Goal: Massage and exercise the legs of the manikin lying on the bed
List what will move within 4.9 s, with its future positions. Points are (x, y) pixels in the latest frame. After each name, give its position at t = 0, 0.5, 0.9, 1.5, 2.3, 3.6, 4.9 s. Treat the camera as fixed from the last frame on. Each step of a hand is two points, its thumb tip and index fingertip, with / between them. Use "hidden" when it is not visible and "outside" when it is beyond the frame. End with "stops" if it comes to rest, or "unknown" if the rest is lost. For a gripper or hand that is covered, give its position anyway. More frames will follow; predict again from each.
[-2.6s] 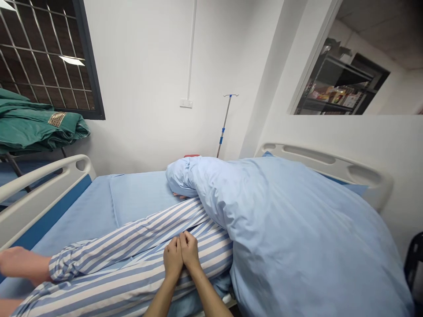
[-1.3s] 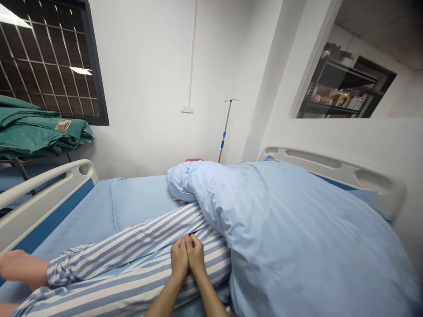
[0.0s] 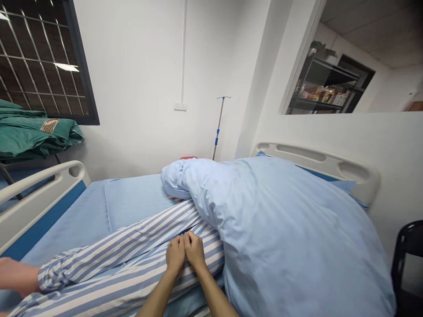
right hand: (187, 232)/(185, 242) (191, 231)/(190, 241) (190, 231)/(189, 241) (194, 231)/(194, 240) (199, 227)/(201, 237) (201, 229)/(205, 238) (195, 237)/(198, 243)

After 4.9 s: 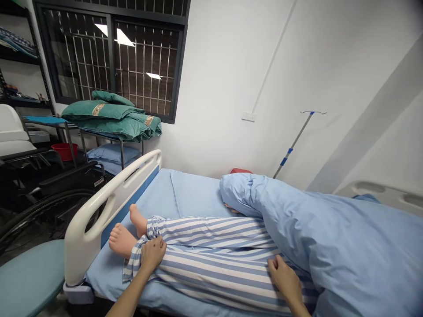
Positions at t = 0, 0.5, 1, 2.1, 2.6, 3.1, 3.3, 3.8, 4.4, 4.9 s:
left hand: (161, 242)/(160, 245) (161, 242)/(162, 244) (158, 243)/(161, 239) (162, 236)/(163, 241) (156, 240)/(161, 236) (159, 238)/(162, 235) (161, 227)/(164, 235) (163, 232)/(165, 239) (164, 238)/(164, 236) (164, 238)/(165, 236)
right hand: (271, 260)/(274, 268) (208, 249)/(210, 257) (162, 235)/(163, 244) (165, 232)/(161, 242) (160, 230)/(157, 240) (163, 230)/(159, 239) (165, 229)/(159, 235) (165, 230)/(160, 240) (168, 234)/(165, 241) (169, 234)/(165, 242)

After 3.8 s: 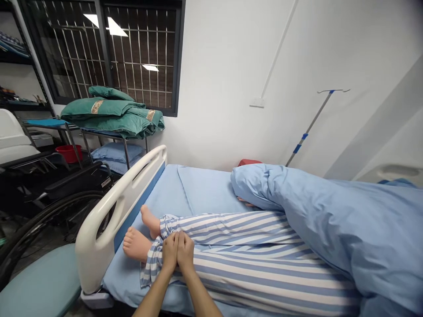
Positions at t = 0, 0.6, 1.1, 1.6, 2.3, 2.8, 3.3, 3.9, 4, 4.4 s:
left hand: (178, 234)/(181, 241) (180, 239)/(179, 236) (180, 239)/(180, 237) (185, 231)/(187, 241) (186, 237)/(189, 241) (188, 238)/(189, 241) (192, 232)/(193, 243) (193, 236)/(196, 241) stops
right hand: (181, 232)/(176, 243) (184, 236)/(181, 243) (186, 236)/(181, 244) (190, 233)/(183, 241) (190, 234)/(184, 244) (192, 236)/(187, 245) (196, 234)/(190, 243) (196, 235)/(193, 245) stops

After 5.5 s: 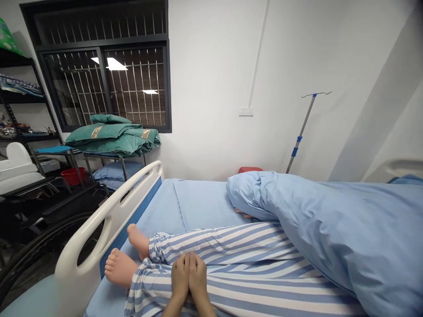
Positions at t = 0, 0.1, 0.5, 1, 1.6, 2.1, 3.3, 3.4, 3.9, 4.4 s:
left hand: (189, 257)/(191, 262) (190, 259)/(192, 262) (188, 259)/(190, 258) (191, 261)/(192, 263) (199, 249)/(200, 261) (199, 254)/(201, 266) (215, 253)/(216, 264) (215, 252)/(217, 261) (217, 256)/(219, 269) (221, 269)/(223, 265)
right hand: (191, 252)/(187, 265) (191, 252)/(186, 264) (191, 253)/(187, 265) (194, 257)/(192, 270) (206, 252)/(197, 260) (204, 252)/(198, 263) (220, 255)/(213, 264) (222, 255)/(216, 265) (223, 256)/(218, 267) (234, 263)/(230, 273)

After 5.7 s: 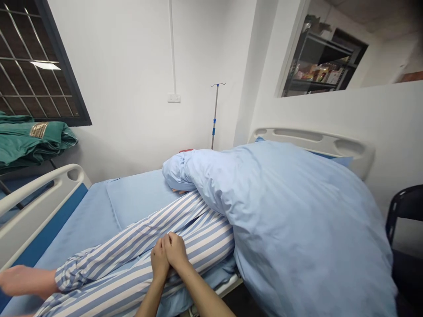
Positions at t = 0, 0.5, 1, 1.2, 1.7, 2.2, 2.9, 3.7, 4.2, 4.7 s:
left hand: (164, 240)/(168, 245) (169, 242)/(172, 244) (176, 227)/(179, 238) (179, 231)/(182, 239) (180, 235)/(183, 239) (182, 235)/(185, 240) (190, 227)/(193, 232) (193, 228)/(195, 231) (198, 215)/(204, 222) (200, 222)/(203, 223)
right hand: (167, 233)/(165, 244) (175, 234)/(172, 244) (181, 224)/(182, 234) (182, 226)/(183, 236) (182, 229)/(183, 234) (186, 226)/(186, 236) (192, 220)/(194, 229) (196, 221)/(197, 230) (202, 215)/(203, 224) (201, 215)/(199, 225)

